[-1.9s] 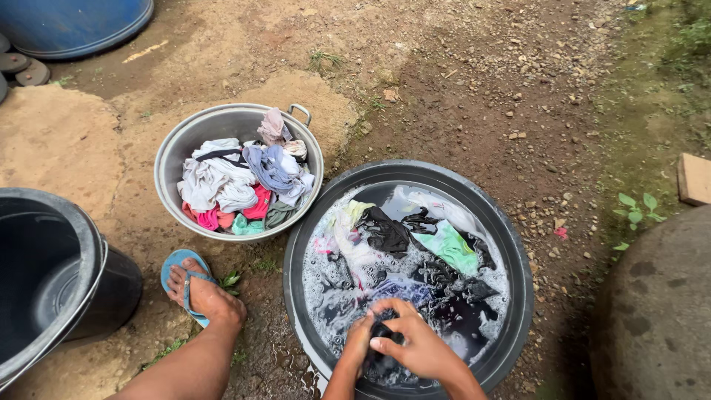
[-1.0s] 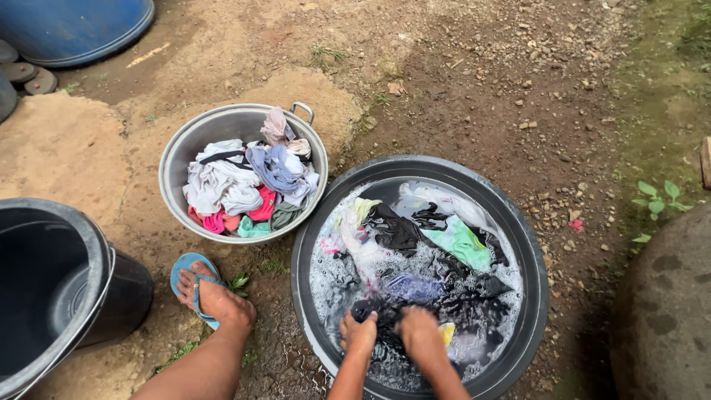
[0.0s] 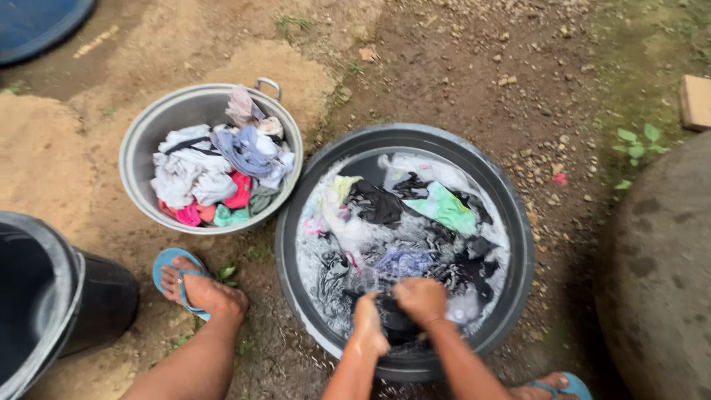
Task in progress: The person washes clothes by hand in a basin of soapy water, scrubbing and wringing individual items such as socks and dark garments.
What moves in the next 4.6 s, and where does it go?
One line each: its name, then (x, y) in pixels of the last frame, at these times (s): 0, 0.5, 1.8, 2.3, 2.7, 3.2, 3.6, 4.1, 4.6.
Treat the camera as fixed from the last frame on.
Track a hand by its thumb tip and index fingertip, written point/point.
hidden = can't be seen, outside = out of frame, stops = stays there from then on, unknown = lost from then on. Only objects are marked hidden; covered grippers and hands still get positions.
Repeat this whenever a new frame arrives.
small black garment: (394, 317) (382, 293) (376, 292) (373, 302) (365, 307) (382, 277) (390, 286) (402, 255) (372, 269)
left hand: (380, 288)/(397, 291) (368, 287)/(361, 288) (360, 285)/(367, 292) (363, 287)/(378, 296) (370, 289)/(386, 287) (364, 282)/(336, 271) (399, 316)/(376, 263) (430, 263)/(412, 237) (391, 244)/(382, 231)
right hand: (400, 281)/(404, 288) (401, 311)/(397, 289) (385, 287)/(394, 287) (367, 278)/(377, 295) (366, 285)/(371, 292) (393, 297)/(401, 298) (393, 262)/(400, 274) (452, 250)/(420, 261) (354, 329)/(345, 296)

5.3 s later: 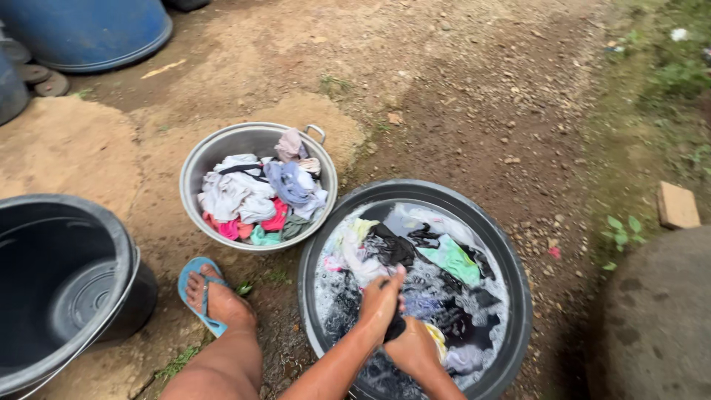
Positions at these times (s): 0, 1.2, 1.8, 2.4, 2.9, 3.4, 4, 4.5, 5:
small black garment: (392, 320) (288, 156) stops
black sock-like garment: hidden (407, 365) (412, 324) (393, 337) (403, 325) (398, 327) (390, 324) (393, 316) (409, 327)
left hand: (397, 265)/(398, 286) (348, 278)/(354, 285) (382, 304)/(391, 322) (377, 310)/(373, 305) (374, 301)/(380, 312) (391, 297)/(404, 308) (368, 305)/(372, 318) (384, 293)/(398, 302) (388, 299)/(392, 310)
right hand: (383, 336)/(393, 333) (413, 359)/(415, 355) (465, 297)/(451, 298) (404, 362)/(400, 356) (428, 331)/(418, 333) (405, 287)/(408, 305) (399, 350)/(408, 353) (402, 297)/(390, 298) (427, 275)/(430, 288)

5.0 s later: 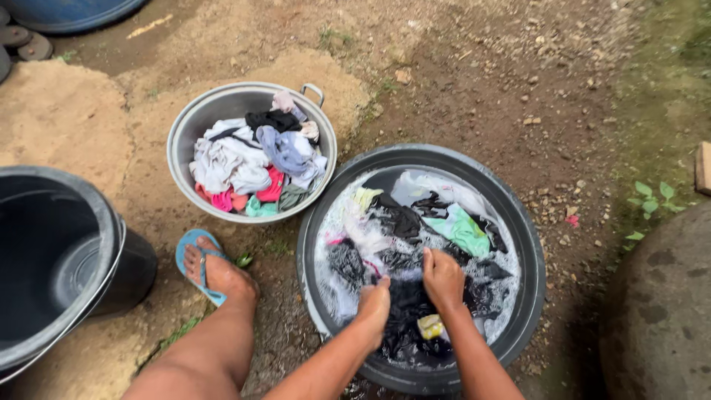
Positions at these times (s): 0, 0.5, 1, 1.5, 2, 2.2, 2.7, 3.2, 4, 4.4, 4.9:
black sock-like garment: (407, 306) (389, 329) (381, 302) (396, 292) (403, 312) (404, 291) (442, 260) (405, 288) (400, 289) (348, 168) (259, 112)
left hand: (385, 277)/(390, 287) (373, 297)/(376, 302) (385, 278)/(397, 287) (380, 268)/(394, 275) (399, 293)/(385, 281) (403, 319)/(386, 274) (456, 293)/(423, 246) (444, 251)/(428, 251) (410, 253)/(389, 252) (309, 209)/(299, 216) (340, 249)/(352, 256)
right hand: (427, 252)/(430, 265) (398, 304)/(405, 313) (389, 278)/(391, 294) (409, 253)/(412, 263) (412, 322)/(420, 320) (410, 275)/(416, 284) (528, 263)/(497, 263) (426, 307)/(401, 285) (384, 311)/(387, 305) (351, 153)/(337, 162) (426, 355)/(433, 342)

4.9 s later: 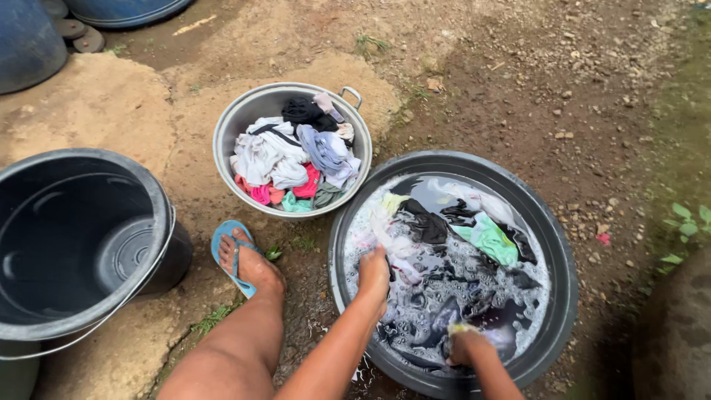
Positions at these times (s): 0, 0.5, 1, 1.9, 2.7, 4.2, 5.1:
yellow and white sock: (461, 333) (433, 314) (442, 325) (415, 321) (425, 325) (427, 325) (432, 308)
left hand: (377, 248)/(388, 256) (424, 290)/(438, 299) (427, 302)/(438, 315) (400, 294)/(419, 304) (401, 303)/(399, 313) (408, 300)/(411, 305) (411, 284)/(432, 295)
right hand: (451, 362)/(458, 350) (447, 309)/(448, 321) (448, 284)/(449, 303) (424, 303)/(415, 313) (443, 328)/(441, 328) (433, 307)/(429, 315) (440, 294)/(442, 309)

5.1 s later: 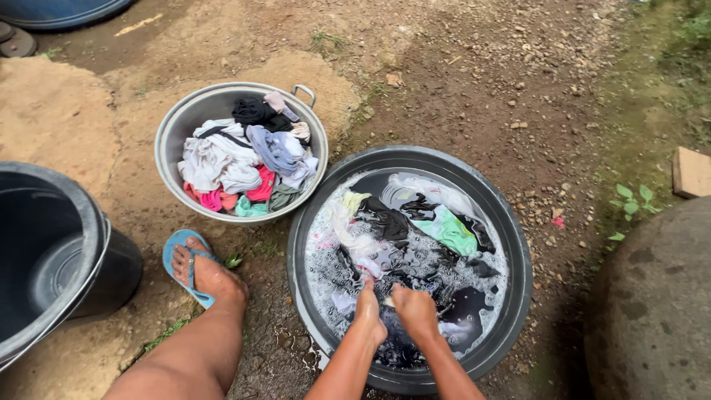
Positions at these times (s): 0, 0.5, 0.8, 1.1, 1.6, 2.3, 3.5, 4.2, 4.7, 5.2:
yellow and white sock: (388, 301) (340, 220) (215, 115) stops
dark navy garment: hidden hidden (386, 334) (385, 332) (392, 316) (385, 298) (419, 297) (396, 332) (404, 308) (388, 312)
pale pink garment: hidden hidden hidden hidden (393, 353) (388, 332) (376, 282) (359, 281) stops
left hand: (367, 279)/(390, 288) (335, 282)/(345, 292) (323, 282)/(336, 288) (334, 283)/(342, 289) (380, 289)/(391, 296) (369, 315)/(362, 308) (379, 259)/(372, 253) (378, 350)/(380, 326) (373, 278)/(395, 289) (373, 294)/(374, 303)
right hand: (395, 286)/(399, 301) (346, 198)/(333, 197) (357, 248)/(358, 245) (386, 345)/(391, 316) (389, 287)/(404, 292) (394, 300)/(408, 292) (424, 287)/(430, 292) (414, 341)/(401, 324) (408, 309)/(398, 308) (394, 318)/(395, 303)

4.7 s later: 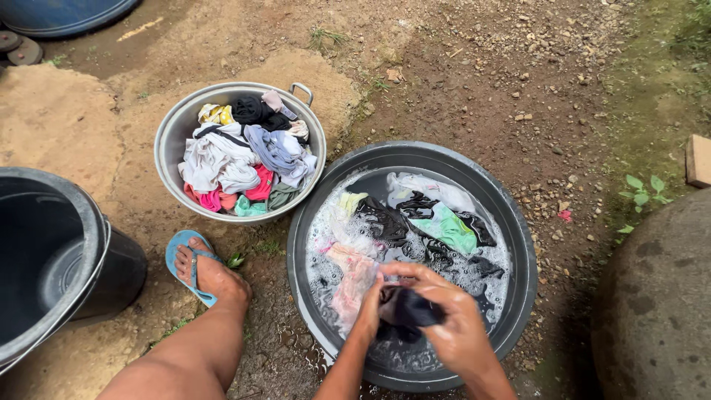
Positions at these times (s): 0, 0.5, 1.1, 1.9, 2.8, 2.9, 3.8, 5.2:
dark navy garment: (404, 311) (391, 312) (399, 287) (429, 286) (412, 287) (411, 287) (390, 271) (281, 168)
pale pink garment: (351, 283) (351, 283) (351, 283) (351, 283) (351, 283) (351, 283) (351, 283) (347, 308)
left hand: (377, 277)/(399, 288) (377, 293)/(378, 302) (421, 319)/(397, 271) (449, 283)/(437, 255) (409, 264)/(412, 266) (392, 258)/(401, 269) (344, 227)/(364, 240) (346, 281)/(342, 276)
right hand: (406, 314)/(395, 313) (399, 318)/(399, 302) (406, 262)/(418, 282) (438, 254)/(414, 261) (427, 256)/(414, 261) (428, 260)/(423, 262) (388, 299)/(394, 249) (365, 306)/(373, 304)

